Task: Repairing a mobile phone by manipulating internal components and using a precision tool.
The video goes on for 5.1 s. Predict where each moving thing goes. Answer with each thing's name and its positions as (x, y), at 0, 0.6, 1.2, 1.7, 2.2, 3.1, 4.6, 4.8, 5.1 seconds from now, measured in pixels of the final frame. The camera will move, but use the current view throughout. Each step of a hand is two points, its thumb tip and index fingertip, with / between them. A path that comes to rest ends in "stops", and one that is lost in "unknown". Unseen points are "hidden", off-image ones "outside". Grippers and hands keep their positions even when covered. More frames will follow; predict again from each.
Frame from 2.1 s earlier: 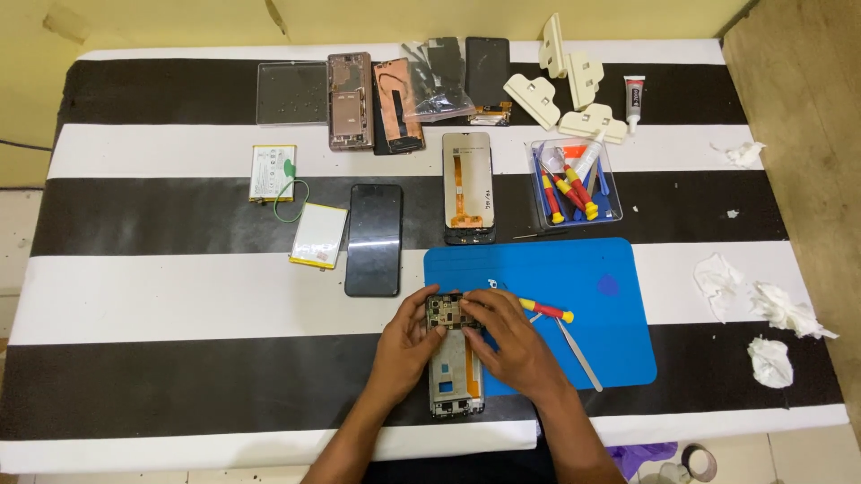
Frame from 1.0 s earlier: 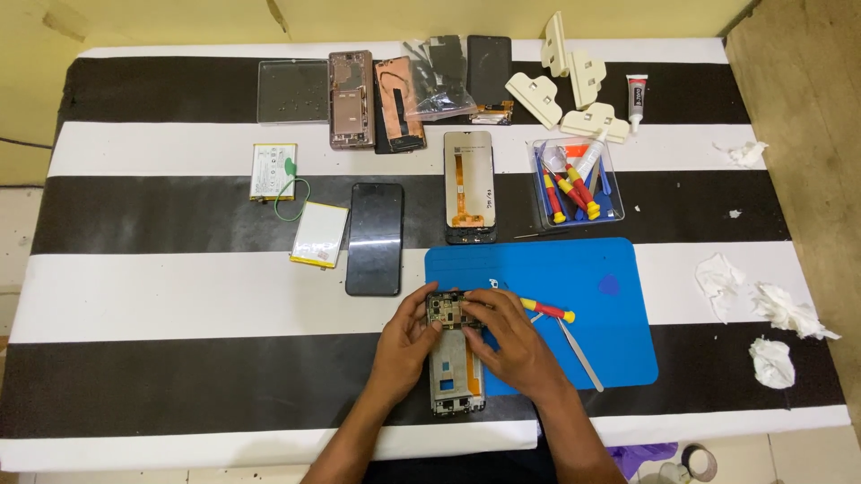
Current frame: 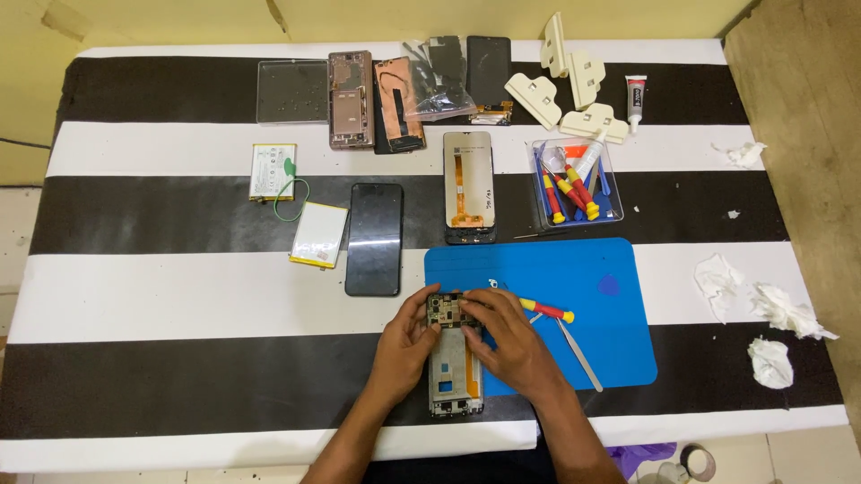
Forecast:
right hand: (463, 334)/(463, 303) (463, 334)/(462, 302) (461, 335)/(461, 303) (462, 337)/(462, 305) (459, 337)/(460, 307) (586, 443)/(585, 442) unknown

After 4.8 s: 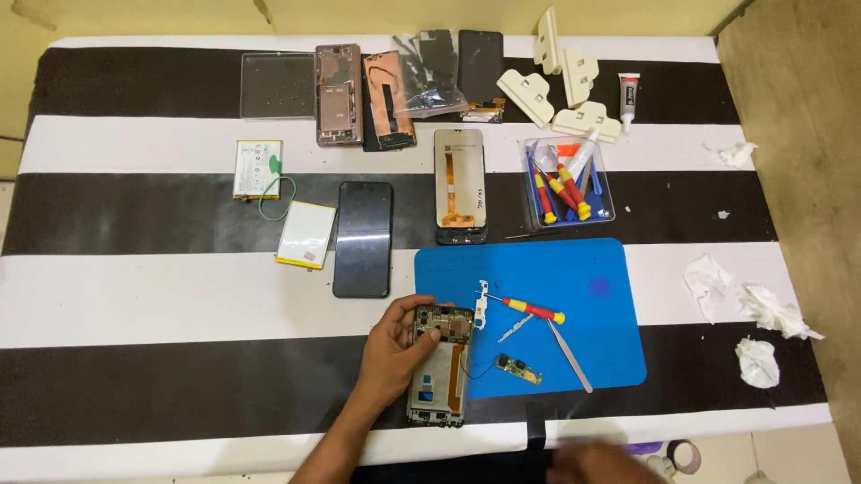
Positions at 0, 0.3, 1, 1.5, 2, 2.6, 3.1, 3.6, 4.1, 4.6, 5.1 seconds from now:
left hand: (438, 332)/(434, 300) (433, 330)/(427, 295) (434, 326)/(421, 288) (434, 327)/(420, 285) (435, 328)/(421, 287) (436, 327)/(427, 288) stops
right hand: (550, 450)/(549, 461) (480, 317)/(476, 308) (441, 303)/(439, 305) (441, 303)/(438, 302) (442, 306)/(448, 311) (443, 301)/(445, 308) (441, 303)/(444, 308) (446, 299)/(445, 306) (460, 300)/(459, 307) stops

